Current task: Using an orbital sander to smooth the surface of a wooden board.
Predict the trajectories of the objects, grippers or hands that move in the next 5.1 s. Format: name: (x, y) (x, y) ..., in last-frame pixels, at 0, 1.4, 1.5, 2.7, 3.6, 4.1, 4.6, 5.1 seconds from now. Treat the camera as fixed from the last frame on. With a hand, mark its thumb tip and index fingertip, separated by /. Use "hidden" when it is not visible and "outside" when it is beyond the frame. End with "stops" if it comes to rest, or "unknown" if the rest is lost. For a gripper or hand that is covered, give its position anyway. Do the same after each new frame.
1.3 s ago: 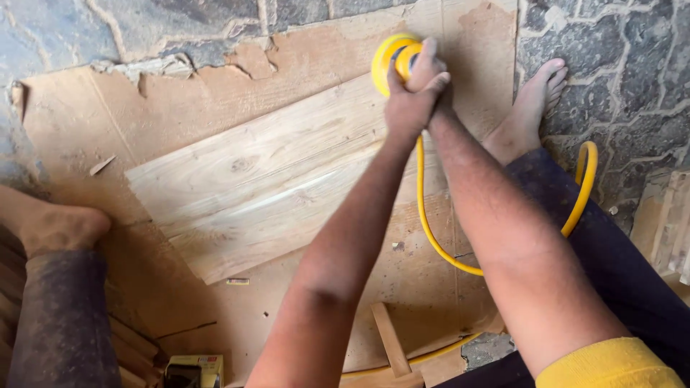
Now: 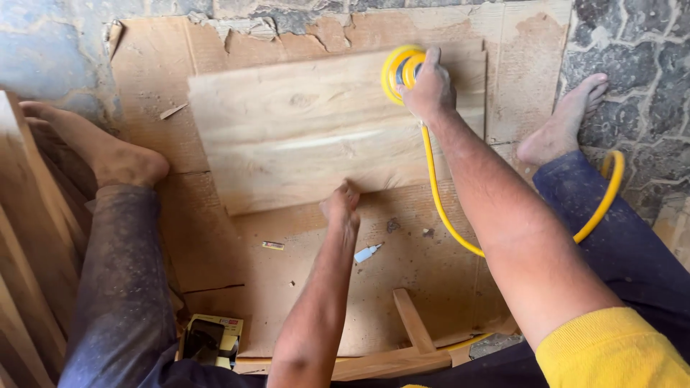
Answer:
yellow orbital sander with hose: (409, 74) (169, 92) (166, 90) (344, 55) (453, 49) (477, 54) (431, 47) (354, 55)
wide pale wooden board: (340, 127) (338, 110) stops
left hand: (345, 183)/(344, 184) (153, 85)/(150, 88) (151, 85)/(149, 86) (367, 54)/(337, 42) (488, 52)/(452, 35) (523, 55)/(484, 37) (467, 54)/(427, 33) (381, 58)/(346, 46)
right hand: (398, 86)/(428, 55) (147, 100)/(161, 87) (140, 89)/(161, 89) (362, 35)/(357, 63) (450, 48)/(460, 45) (480, 62)/(467, 46) (451, 40)/(430, 43) (368, 38)/(360, 58)

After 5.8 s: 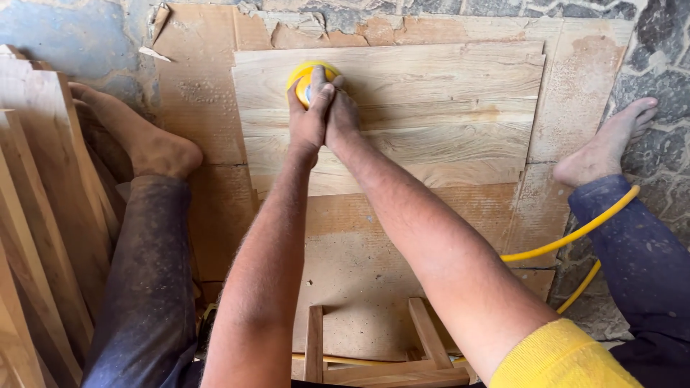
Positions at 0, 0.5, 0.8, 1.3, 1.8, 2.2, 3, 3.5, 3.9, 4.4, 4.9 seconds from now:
yellow orbital sander with hose: (313, 86) (267, 90) (242, 96) (243, 114) (326, 115) (409, 108) (500, 98) (518, 91) (459, 95) (355, 101) (260, 131)
left hand: (330, 88)/(299, 79) (280, 91)/(256, 83) (249, 96)/(228, 90) (249, 114)/(232, 107) (340, 120)/(318, 104) (434, 116)/(408, 96) (536, 111)/(503, 87) (568, 104)/(531, 79) (499, 107)/(460, 84) (377, 109)/(347, 91) (272, 133)/(249, 124)
right hand: (318, 67)/(327, 88) (265, 71)/(285, 93) (231, 77)/(253, 98) (234, 98)/(253, 117) (334, 100)/(338, 122) (430, 96)/(425, 114) (517, 96)/(497, 91) (528, 115)/(508, 93) (477, 87)/(462, 98) (365, 87)/(365, 105) (256, 120)/(262, 137)

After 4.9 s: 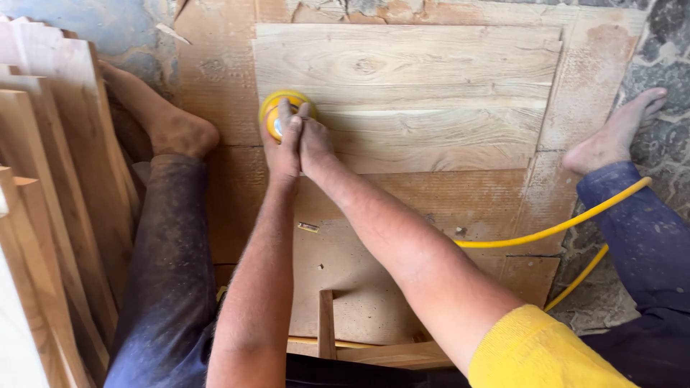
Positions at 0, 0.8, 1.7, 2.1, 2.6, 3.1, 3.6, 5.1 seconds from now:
yellow orbital sander with hose: (285, 116) (353, 126) (500, 133) (553, 142) (514, 169) (460, 160) (401, 153) (266, 132)
left hand: (298, 119)/(273, 111) (372, 133)/(342, 118) (538, 149)/(503, 124) (595, 161)/(556, 130) (551, 184)/(544, 171) (488, 168)/(484, 152) (422, 161)/(419, 145) (256, 129)/(259, 115)
right hand: (284, 105)/(286, 124) (359, 114)/(362, 132) (504, 133)/(508, 130) (564, 148)/(544, 136) (500, 185)/(516, 175) (449, 177)/(470, 155) (392, 171)/(406, 153) (262, 150)/(261, 134)

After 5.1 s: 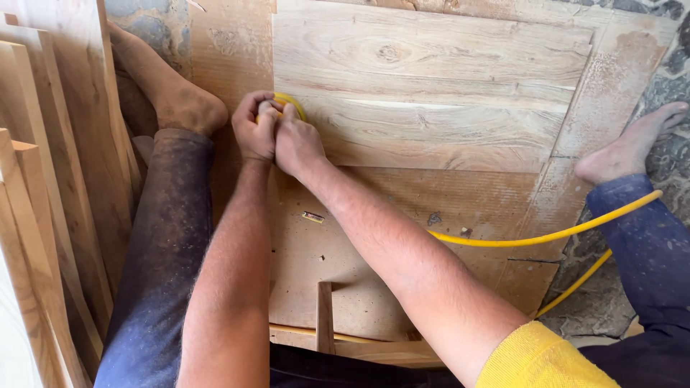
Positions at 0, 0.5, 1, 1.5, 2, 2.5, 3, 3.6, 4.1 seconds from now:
yellow orbital sander with hose: (279, 114) (326, 105) (400, 116) (449, 121) (494, 121) (544, 121) (585, 71) (591, 79) (596, 81)
left hand: (269, 111)/(273, 97) (320, 99)/(324, 87) (407, 110)/(408, 102) (462, 119)/(460, 108) (520, 124)/(518, 111) (579, 127)/(574, 111) (628, 84)/(621, 56) (630, 100)/(625, 66) (640, 99)/(635, 66)
right hand: (274, 133)/(274, 116) (320, 127)/(328, 112) (390, 138)/(404, 123) (428, 144)/(447, 128) (476, 145)/(499, 124) (522, 140)/(553, 120) (566, 90)/(593, 78) (583, 86)/(607, 80) (580, 90)/(618, 75)

